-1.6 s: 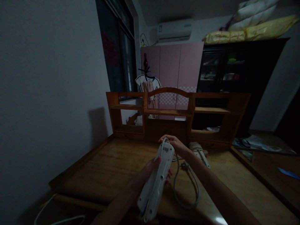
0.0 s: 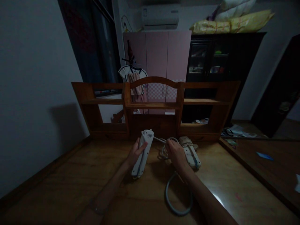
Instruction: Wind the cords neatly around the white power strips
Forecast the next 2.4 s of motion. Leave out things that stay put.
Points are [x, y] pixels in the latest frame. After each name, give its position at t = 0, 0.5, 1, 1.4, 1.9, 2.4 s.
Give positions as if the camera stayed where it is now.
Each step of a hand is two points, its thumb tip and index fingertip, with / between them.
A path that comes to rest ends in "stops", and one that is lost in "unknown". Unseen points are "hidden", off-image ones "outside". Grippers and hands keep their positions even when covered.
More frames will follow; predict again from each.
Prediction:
white power strip with grey cord: [143, 153] [144, 148] [143, 146] [151, 152] [154, 157] [129, 146]
left hand: [147, 143]/[146, 138] [148, 145]/[144, 137] [149, 147]/[146, 136] [155, 156]/[155, 143] [160, 162]/[159, 156] [119, 134]/[133, 135]
right hand: [166, 145]/[166, 147] [159, 151]/[161, 153] [158, 153]/[159, 155] [159, 154]/[161, 152] [161, 151]/[163, 142] [161, 155]/[166, 138]

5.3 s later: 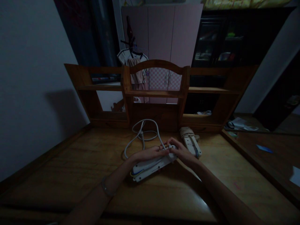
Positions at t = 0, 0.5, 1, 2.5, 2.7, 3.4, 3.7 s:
white power strip with grey cord: [154, 164] [158, 169] [156, 159] [94, 77] [76, 73] [151, 110] [160, 117]
left hand: [169, 152]/[170, 157] [171, 157]/[172, 164] [162, 140]/[171, 158] [115, 71]/[83, 55] [100, 71]/[51, 47] [160, 116]/[157, 105] [169, 124]/[165, 115]
right hand: [169, 150]/[168, 146] [176, 140]/[170, 132] [168, 149]/[166, 148] [153, 111]/[153, 115] [151, 104]/[151, 107] [198, 104]/[195, 101] [183, 109]/[178, 109]

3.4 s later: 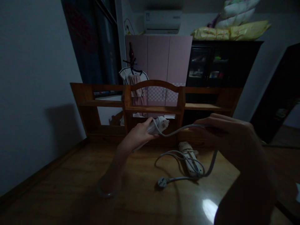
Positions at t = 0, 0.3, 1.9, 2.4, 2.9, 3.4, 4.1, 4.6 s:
white power strip with grey cord: [151, 131] [160, 138] [147, 128] [159, 128] [171, 144] [178, 144] [159, 127] [156, 129]
left hand: [159, 135]/[156, 124] [168, 143]/[164, 133] [156, 122]/[148, 118] [166, 133]/[159, 122] [174, 157]/[171, 141] [181, 157]/[179, 141] [172, 126]/[167, 123] [166, 120]/[166, 124]
right hand: [194, 130]/[191, 126] [181, 135]/[177, 134] [180, 129]/[180, 133] [168, 130]/[171, 133] [176, 131]/[178, 131] [178, 124]/[179, 129] [174, 121]/[173, 131] [165, 125]/[164, 115]

